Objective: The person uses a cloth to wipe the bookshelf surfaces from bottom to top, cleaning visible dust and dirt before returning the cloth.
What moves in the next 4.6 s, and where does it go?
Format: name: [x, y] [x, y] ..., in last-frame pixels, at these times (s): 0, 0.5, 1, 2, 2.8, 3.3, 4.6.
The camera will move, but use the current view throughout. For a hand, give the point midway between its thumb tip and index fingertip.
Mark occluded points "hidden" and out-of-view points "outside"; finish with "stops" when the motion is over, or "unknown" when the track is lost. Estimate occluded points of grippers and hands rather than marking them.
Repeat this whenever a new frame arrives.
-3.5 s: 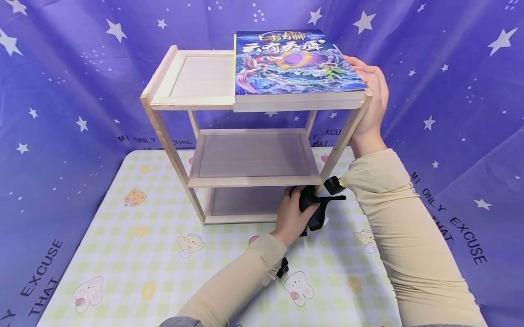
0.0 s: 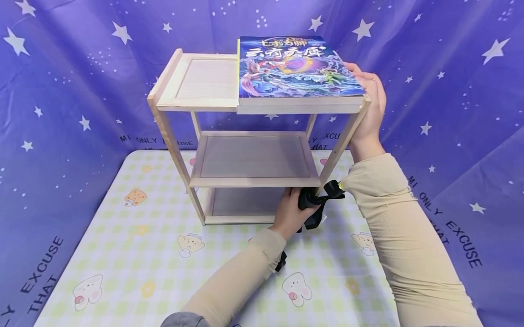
dark gray and green cloth: [312, 203] [305, 209] [302, 217] [307, 181] [328, 163] [341, 144] [343, 146]
left hand: [320, 193] [311, 203] [311, 215] [317, 178] [340, 156] [351, 131] [355, 136]

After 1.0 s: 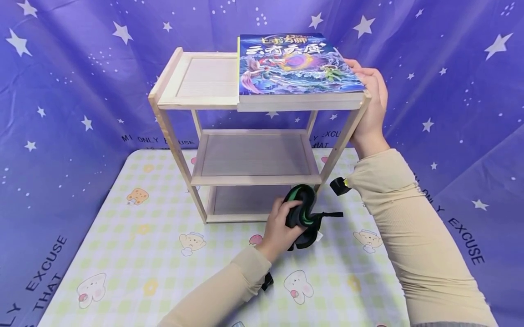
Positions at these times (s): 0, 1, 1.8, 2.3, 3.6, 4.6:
dark gray and green cloth: [303, 215] [308, 179] [329, 161] [342, 142] [344, 143] [334, 163]
left hand: [312, 213] [319, 176] [341, 153] [352, 128] [356, 133] [342, 156]

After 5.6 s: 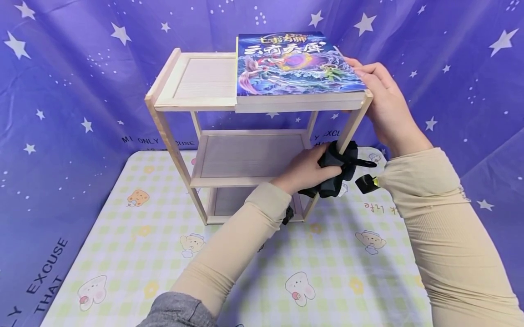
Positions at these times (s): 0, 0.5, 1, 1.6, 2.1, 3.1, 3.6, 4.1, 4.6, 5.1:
dark gray and green cloth: [336, 164] [336, 163] [335, 161] [335, 160] [336, 156] [350, 141] [347, 144] [351, 142] [352, 140] [343, 144]
left hand: [348, 159] [344, 160] [341, 159] [344, 156] [348, 151] [363, 111] [368, 112] [366, 113] [361, 122] [354, 137]

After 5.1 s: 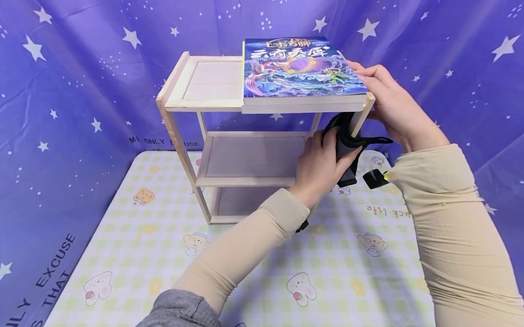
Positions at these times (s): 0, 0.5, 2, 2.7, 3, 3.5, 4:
dark gray and green cloth: [346, 146] [338, 158] [298, 196] [290, 230] [278, 234] [263, 247] [255, 248]
left hand: [357, 139] [349, 153] [293, 174] [287, 216] [275, 226] [259, 238] [249, 238]

